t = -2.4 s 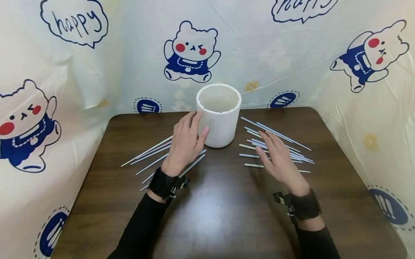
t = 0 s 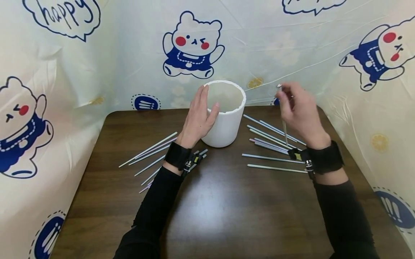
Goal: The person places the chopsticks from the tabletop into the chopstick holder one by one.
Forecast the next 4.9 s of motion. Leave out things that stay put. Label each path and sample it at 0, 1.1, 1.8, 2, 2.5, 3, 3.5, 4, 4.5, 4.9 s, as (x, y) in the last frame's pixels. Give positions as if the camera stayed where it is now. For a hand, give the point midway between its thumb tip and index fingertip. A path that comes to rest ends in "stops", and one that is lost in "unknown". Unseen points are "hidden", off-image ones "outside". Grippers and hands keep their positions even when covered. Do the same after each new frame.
pale green chopstick: (283, 119) (253, 46) (231, 73) (226, 80) (223, 89) (220, 94) (220, 98) stops
right hand: (279, 90) (264, 7) (236, 42) (229, 50) (225, 60) (221, 67) (221, 73) (221, 73) (247, 63) (251, 92)

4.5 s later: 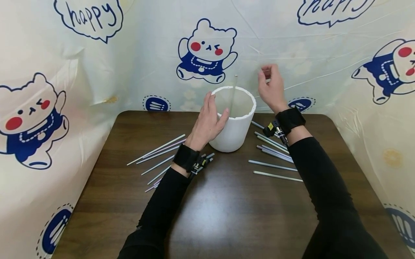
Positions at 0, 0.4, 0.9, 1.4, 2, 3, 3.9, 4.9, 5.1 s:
light blue chopstick: (274, 135) (274, 135) (274, 135) (274, 135) (275, 133) (290, 99) (274, 61) (246, 79) (242, 87)
right hand: (260, 70) (262, 98) (257, 121) (254, 125) (254, 119) (288, 64) (290, 21) (254, 46) (245, 58)

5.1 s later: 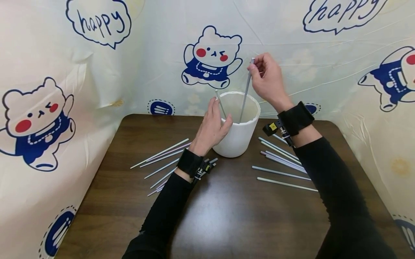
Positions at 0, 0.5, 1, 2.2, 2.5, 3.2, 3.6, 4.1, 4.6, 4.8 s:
light blue chopstick: (246, 93) (235, 107) stops
light blue chopstick: (285, 142) (285, 142) (285, 142) (285, 142) (285, 142) (298, 145) (301, 133) (304, 99) (283, 54) (257, 67)
right hand: (250, 64) (237, 82) (237, 84) (273, 125) (276, 137) (279, 129) (287, 108) (300, 58) (305, 14) (276, 30)

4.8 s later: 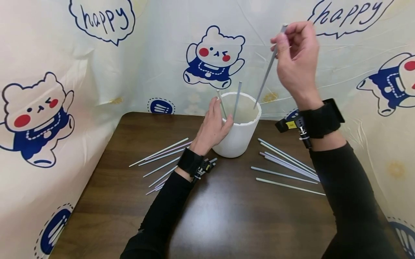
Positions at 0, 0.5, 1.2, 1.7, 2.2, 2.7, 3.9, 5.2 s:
light blue chopstick: (270, 67) (247, 92) (238, 103) (235, 107) (228, 109) (228, 109) hidden hidden
light blue chopstick: (289, 158) (289, 158) (289, 158) (289, 158) (289, 158) (289, 158) (284, 155) (296, 85)
right hand: (281, 32) (252, 62) (246, 80) (243, 85) (247, 84) (264, 113) (261, 144) (289, 60)

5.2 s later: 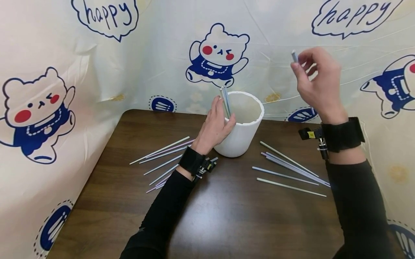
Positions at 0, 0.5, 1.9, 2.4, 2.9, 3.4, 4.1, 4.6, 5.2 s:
light blue chopstick: (303, 85) (279, 60) (236, 107) (231, 108) hidden hidden hidden hidden hidden
pale green chopstick: (289, 159) (289, 159) (289, 159) (289, 159) (289, 159) (289, 159) (289, 158) (293, 150) (309, 109)
right hand: (295, 59) (285, 29) (233, 87) (230, 93) (270, 84) (269, 123) (265, 145) (275, 132) (306, 77)

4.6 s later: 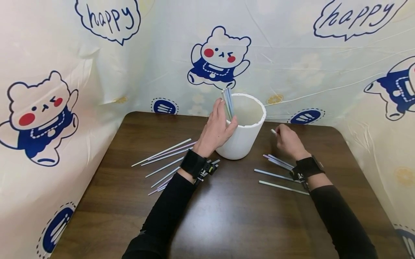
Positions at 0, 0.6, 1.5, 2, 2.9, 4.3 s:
pale green chopstick: (295, 153) (312, 112) (279, 47) (247, 87) (234, 109) (232, 111)
right hand: (277, 134) (308, 79) (290, 3) (250, 53) (234, 88) (272, 146)

